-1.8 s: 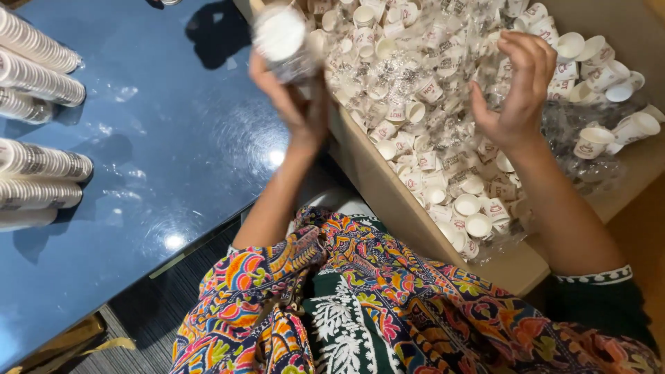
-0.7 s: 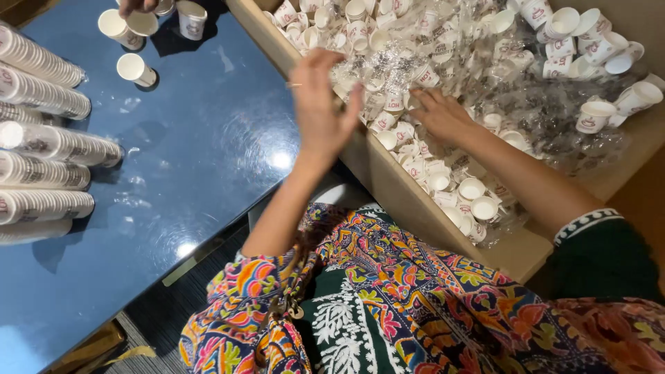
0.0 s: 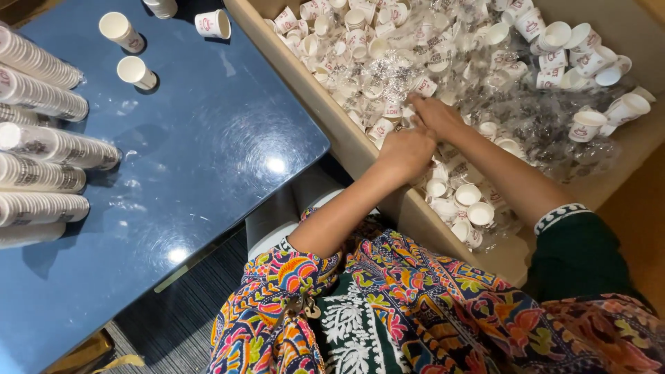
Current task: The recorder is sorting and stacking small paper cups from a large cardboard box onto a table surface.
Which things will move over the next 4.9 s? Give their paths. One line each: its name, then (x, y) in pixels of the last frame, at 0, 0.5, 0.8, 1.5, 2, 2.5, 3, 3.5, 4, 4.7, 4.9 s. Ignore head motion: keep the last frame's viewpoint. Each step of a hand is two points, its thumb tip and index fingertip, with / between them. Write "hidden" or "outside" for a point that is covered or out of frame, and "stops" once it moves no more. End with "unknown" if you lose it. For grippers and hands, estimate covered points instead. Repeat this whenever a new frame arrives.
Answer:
stack of nested paper cups: hidden hidden hidden (438, 117) (439, 119) (434, 112) (433, 119) (438, 125) (438, 125) (428, 107) (427, 96)
left hand: (425, 158)/(425, 142) (420, 150)/(419, 139) (426, 147)/(418, 100) (433, 136)/(428, 100) (440, 139)/(435, 104) (436, 129)/(420, 88) (434, 127)/(427, 100) (439, 135)/(435, 110) (438, 134)/(434, 109) (432, 114)/(419, 93) (430, 109)/(415, 86)
right hand: (414, 110)/(415, 106) (434, 134)/(435, 111) (451, 119)/(457, 91) (446, 148)/(441, 142) (439, 138)/(441, 113) (433, 129)/(438, 89) (431, 181)/(424, 169) (443, 188)/(432, 177) (449, 108)/(457, 107) (456, 97)/(467, 101) (462, 112)/(467, 103)

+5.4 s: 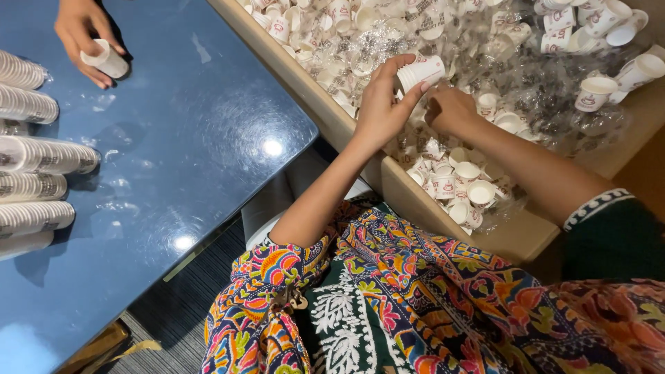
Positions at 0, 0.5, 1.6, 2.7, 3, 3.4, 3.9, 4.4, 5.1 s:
stack of nested paper cups: (421, 73) (427, 78) (415, 67) (426, 77) (428, 82) (428, 81) (425, 74) (425, 70) (432, 82)
small paper cup: hidden hidden hidden hidden hidden (448, 38) (449, 55) hidden hidden
left hand: (421, 85)/(409, 56) (427, 89)/(417, 60) (430, 78)/(412, 51) (429, 88)/(413, 64) (431, 95)/(416, 71) (430, 91)/(416, 73) (432, 83)/(421, 66) (438, 77)/(415, 63) (443, 91)/(423, 77)
right hand: (430, 114)/(431, 106) (432, 82)/(435, 75) (468, 47)/(470, 41) (416, 137)/(413, 121) (420, 117)/(428, 117) (463, 53)/(470, 52) (458, 63)/(466, 50) (412, 144)/(412, 130) (466, 36)/(473, 21)

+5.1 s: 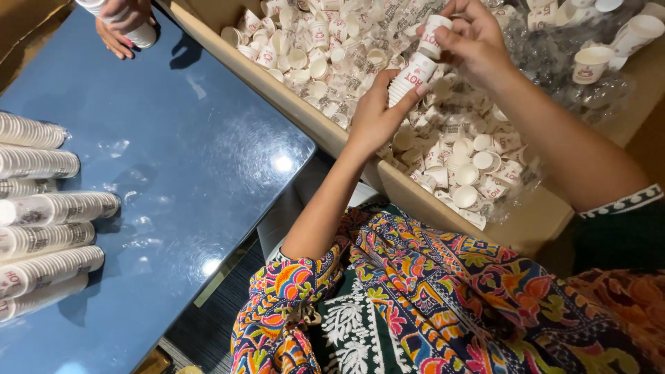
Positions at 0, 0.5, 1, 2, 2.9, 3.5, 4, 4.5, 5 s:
stack of nested paper cups: (412, 80) (408, 77) (413, 91) (394, 70) (411, 87) (410, 83) (412, 85) (417, 86) (418, 101)
small paper cup: (434, 35) (428, 40) (432, 50) hidden hidden hidden hidden hidden hidden
left hand: (422, 88)/(402, 77) (420, 87)/(400, 76) (425, 99)/(408, 83) (407, 81)/(393, 65) (419, 98)/(405, 85) (422, 90)/(407, 75) (423, 94)/(406, 81) (427, 96)/(410, 88) (423, 113)/(402, 97)
right hand: (439, 30)/(443, 15) (441, 41)/(436, 17) (444, 54)/(437, 35) (426, 42)/(414, 37) (433, 62)/(443, 59) (424, 111)/(415, 99) (413, 124)/(414, 126) (432, 92)/(437, 96) (426, 148)/(434, 145)

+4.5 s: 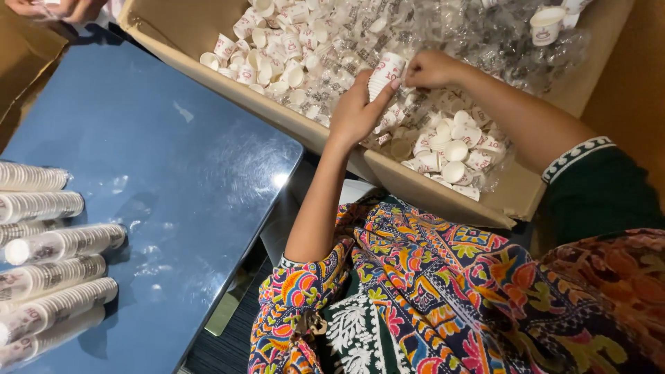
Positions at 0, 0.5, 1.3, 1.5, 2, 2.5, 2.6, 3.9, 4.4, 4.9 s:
stack of nested paper cups: (386, 77) (389, 92) (390, 97) (387, 93) (376, 74) (375, 69) (377, 73) (376, 73) (380, 76) (373, 72)
left hand: (396, 86)/(379, 80) (395, 103)/(373, 90) (401, 108)/(379, 92) (398, 104)/(376, 90) (387, 82)/(368, 74) (383, 78)/(375, 70) (385, 80)/(376, 72) (381, 79)/(366, 72) (385, 83)/(369, 76) (376, 76)/(362, 70)
right hand: (404, 80)/(411, 83) (409, 136)/(417, 132) (400, 103)/(400, 96) (401, 68)/(402, 67) (399, 54)/(398, 49) (401, 59)/(392, 25) (402, 70)/(387, 35) (399, 162)/(379, 150) (403, 67)/(401, 55) (405, 50)/(403, 46)

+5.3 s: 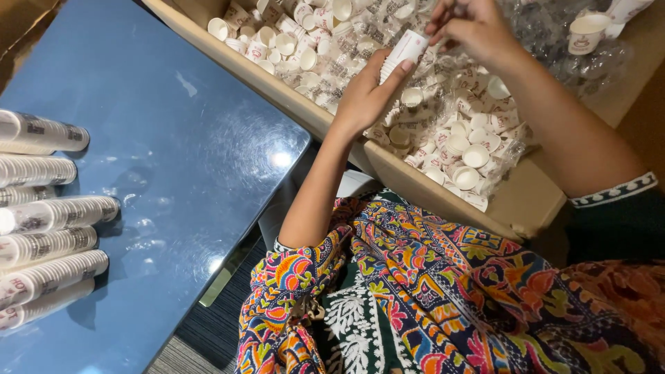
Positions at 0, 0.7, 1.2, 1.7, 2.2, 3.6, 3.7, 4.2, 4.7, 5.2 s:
stack of nested paper cups: (402, 58) (410, 64) (411, 63) (416, 66) (415, 65) (401, 74) (402, 72) (402, 77) (407, 74) (414, 78)
left hand: (406, 63)/(398, 52) (415, 71)/(404, 62) (416, 71)/(404, 62) (421, 73)/(409, 62) (419, 73)/(407, 63) (408, 70)/(405, 70) (408, 69)/(406, 68) (409, 72)/(401, 69) (415, 73)/(410, 70) (416, 82)/(401, 68)
right hand: (450, 18)/(440, 11) (426, 101)/(427, 101) (429, 144)/(425, 147) (403, 130)/(405, 118) (430, 154)/(431, 147) (434, 69)/(439, 46) (434, 72)/(441, 51) (449, 51)/(435, 30) (431, 46)/(410, 47) (412, 134)/(412, 126)

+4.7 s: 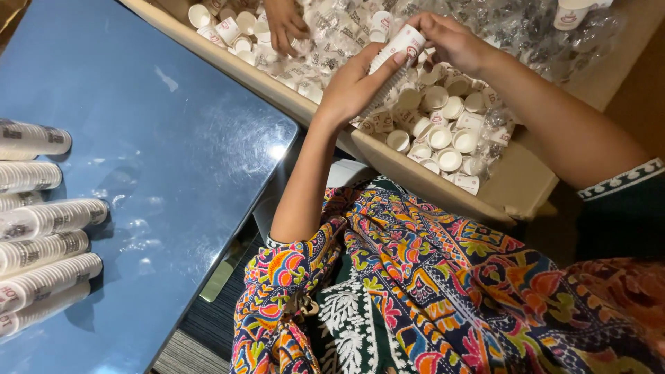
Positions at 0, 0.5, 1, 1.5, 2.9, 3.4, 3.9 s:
small paper cup: hidden hidden hidden (437, 36) (419, 25) hidden hidden
left hand: (402, 57)/(397, 54) (404, 67)/(389, 52) (396, 63)/(387, 46) (390, 61)/(380, 44) (389, 59)/(393, 54) (394, 58)/(385, 38) (396, 61)/(390, 42)
right hand: (419, 27)/(397, 29) (404, 120)/(404, 112) (407, 94)/(403, 81) (445, 37)/outside (414, 49)/outside (407, 86)/(406, 78) (408, 69)/(406, 44)

